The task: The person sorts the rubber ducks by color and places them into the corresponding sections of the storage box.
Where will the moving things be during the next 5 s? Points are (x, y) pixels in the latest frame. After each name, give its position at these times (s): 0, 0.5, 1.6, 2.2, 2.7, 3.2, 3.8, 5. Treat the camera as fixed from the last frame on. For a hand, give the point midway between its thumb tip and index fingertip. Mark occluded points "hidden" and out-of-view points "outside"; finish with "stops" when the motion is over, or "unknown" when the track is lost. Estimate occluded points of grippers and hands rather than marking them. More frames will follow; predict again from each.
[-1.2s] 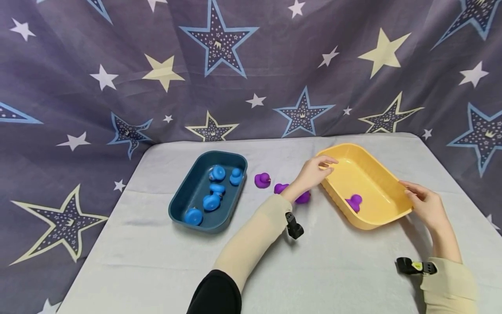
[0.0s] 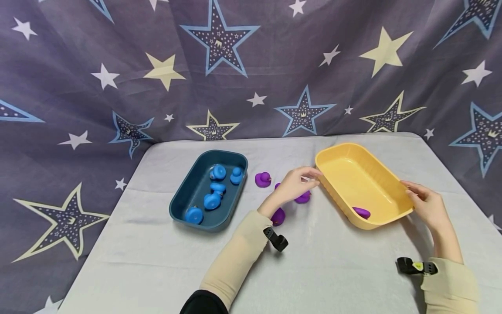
purple rubber duck: (303, 198) (303, 198) (303, 195) (304, 195) (304, 196) (307, 197) (313, 192) (326, 181)
left hand: (315, 178) (309, 184) (307, 191) (304, 192) (304, 195) (307, 193) (309, 188) (321, 177)

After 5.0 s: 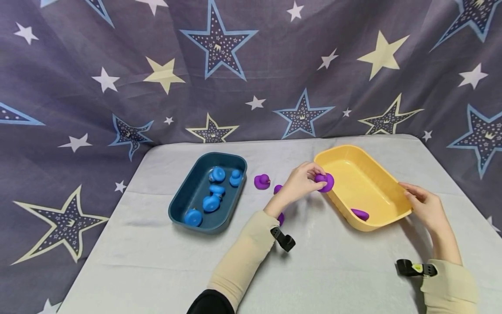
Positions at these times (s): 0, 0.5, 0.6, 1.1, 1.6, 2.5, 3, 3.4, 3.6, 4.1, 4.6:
purple rubber duck: (325, 182) (333, 180) (334, 181) (341, 180) (344, 183) (345, 182) (345, 191) stops
left hand: (319, 179) (326, 178) (328, 178) (335, 178) (338, 180) (343, 179) (340, 178) (333, 179) (331, 180) (321, 180) (307, 183)

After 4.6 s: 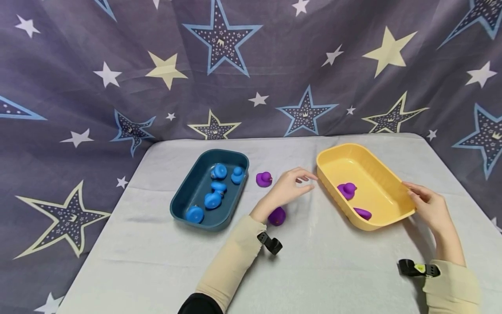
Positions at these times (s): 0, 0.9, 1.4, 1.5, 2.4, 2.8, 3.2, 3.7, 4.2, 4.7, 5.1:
purple rubber duck: (277, 216) (277, 216) (277, 216) (277, 216) (278, 215) (278, 216) (278, 215) (279, 216) (281, 213) (287, 206) (293, 200)
left hand: (309, 182) (288, 197) (281, 205) (279, 206) (273, 213) (274, 214) (275, 215) (276, 216) (276, 211) (281, 204) (286, 199)

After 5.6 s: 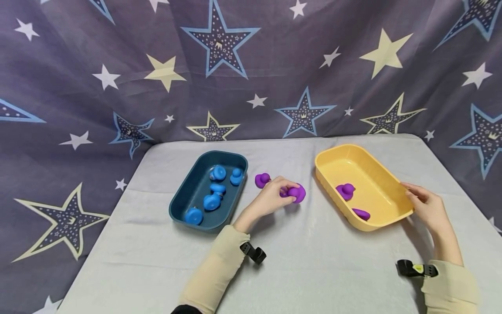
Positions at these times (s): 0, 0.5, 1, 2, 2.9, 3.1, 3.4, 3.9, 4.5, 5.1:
purple rubber duck: (296, 194) (307, 186) (316, 183) (330, 173) (335, 171) (335, 171) (335, 171) (334, 172) stops
left hand: (291, 192) (302, 185) (311, 181) (325, 171) (330, 169) (331, 169) (331, 168) (330, 168) (325, 169) (318, 172)

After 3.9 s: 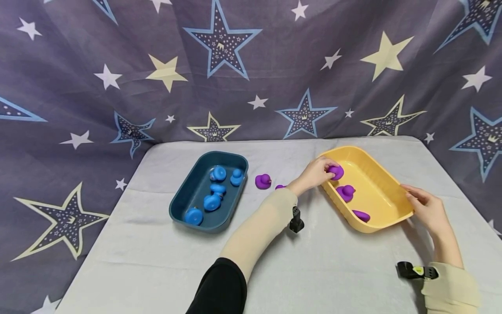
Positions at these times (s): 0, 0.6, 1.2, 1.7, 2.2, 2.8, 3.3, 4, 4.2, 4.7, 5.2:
left hand: (330, 169) (326, 170) (319, 173) (308, 174) (296, 176) (286, 181) (282, 185) (279, 188) stops

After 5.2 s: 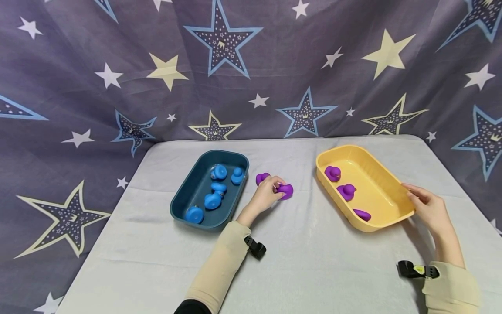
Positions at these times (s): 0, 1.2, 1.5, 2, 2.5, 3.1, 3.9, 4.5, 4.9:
purple rubber duck: (285, 191) (291, 185) (295, 183) (302, 180) (315, 176) (329, 175) (342, 172) (348, 171) (352, 170)
left hand: (280, 189) (284, 183) (288, 181) (295, 177) (307, 174) (321, 173) (334, 169) (341, 168) (345, 167)

